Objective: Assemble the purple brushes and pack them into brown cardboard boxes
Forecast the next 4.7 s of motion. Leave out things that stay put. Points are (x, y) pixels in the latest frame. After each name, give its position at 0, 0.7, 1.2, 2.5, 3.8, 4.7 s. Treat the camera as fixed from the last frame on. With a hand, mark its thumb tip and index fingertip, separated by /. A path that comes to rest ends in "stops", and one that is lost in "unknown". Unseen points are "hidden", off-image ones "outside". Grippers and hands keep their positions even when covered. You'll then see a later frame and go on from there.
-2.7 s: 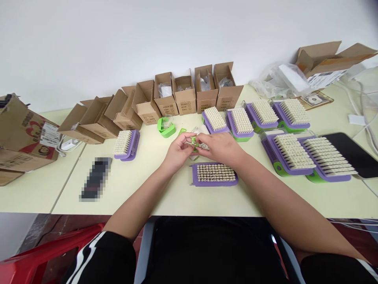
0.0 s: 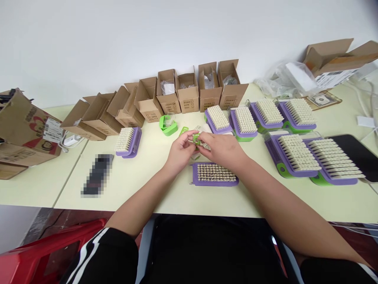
left hand: (198, 146)/(199, 134) (199, 140)/(197, 134) stops

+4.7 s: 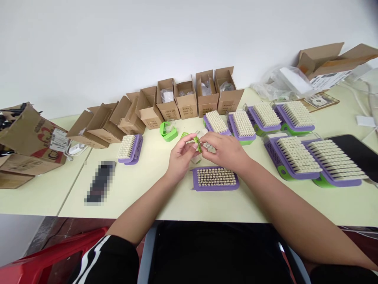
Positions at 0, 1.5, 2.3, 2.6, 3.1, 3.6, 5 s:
metal coil spring: (207, 147) (200, 149) (204, 144) (203, 155) (208, 159) (214, 159) (214, 156)
right hand: (203, 148)/(200, 145) (200, 149)/(200, 148) (203, 142)/(202, 144) (201, 144)/(199, 144) (199, 146)/(201, 148) (196, 145)/(201, 150) (199, 145)/(206, 151)

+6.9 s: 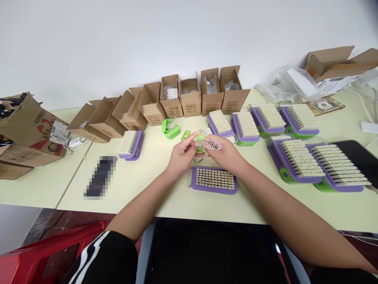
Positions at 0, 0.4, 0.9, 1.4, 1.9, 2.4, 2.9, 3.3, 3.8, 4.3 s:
small green plastic plate: (200, 142) (201, 141) (200, 142) (199, 142) (198, 142) (198, 142) (200, 144) (199, 142) (198, 141) (195, 136)
metal coil spring: (211, 145) (208, 153) (214, 153) (217, 157) (211, 150) (217, 150) (221, 149) (217, 151) (212, 142) (226, 134)
left hand: (201, 144)/(201, 133) (201, 144)/(203, 134) (201, 145)/(203, 133) (200, 144)/(203, 135) (198, 142)/(200, 134) (198, 143)/(200, 134) (200, 144)/(202, 135) (198, 142)/(199, 133) (196, 139)/(198, 131) (196, 140)/(193, 129)
right hand: (202, 145)/(207, 151) (203, 146)/(210, 152) (202, 144)/(206, 151) (199, 144)/(206, 152) (199, 143)/(204, 152) (199, 150)/(203, 154) (198, 147)/(205, 153) (198, 149)/(199, 146) (201, 144)/(199, 137) (218, 128)/(218, 123)

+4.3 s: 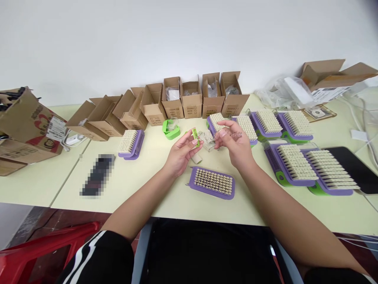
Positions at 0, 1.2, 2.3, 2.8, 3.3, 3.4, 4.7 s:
small green plastic plate: (196, 137) (200, 142) (201, 146) (201, 145) (211, 143) (241, 125) (253, 126)
metal coil spring: (226, 136) (207, 145) (210, 148) (212, 148) (218, 148) (243, 134) (246, 132)
purple brush head with cream bristles: (211, 182) (211, 182) (211, 182) (211, 182) (211, 182) (211, 182) (192, 169)
left hand: (197, 141)/(194, 130) (203, 147)/(202, 136) (202, 145)/(204, 138) (204, 145)/(202, 137) (207, 152)/(200, 129) (215, 169)/(210, 135) (195, 159)/(202, 144)
right hand: (220, 130)/(219, 126) (205, 147)/(200, 141) (203, 152)/(206, 152) (205, 152)/(202, 139) (208, 149)/(207, 136) (232, 129)/(232, 122) (271, 117)/(249, 123)

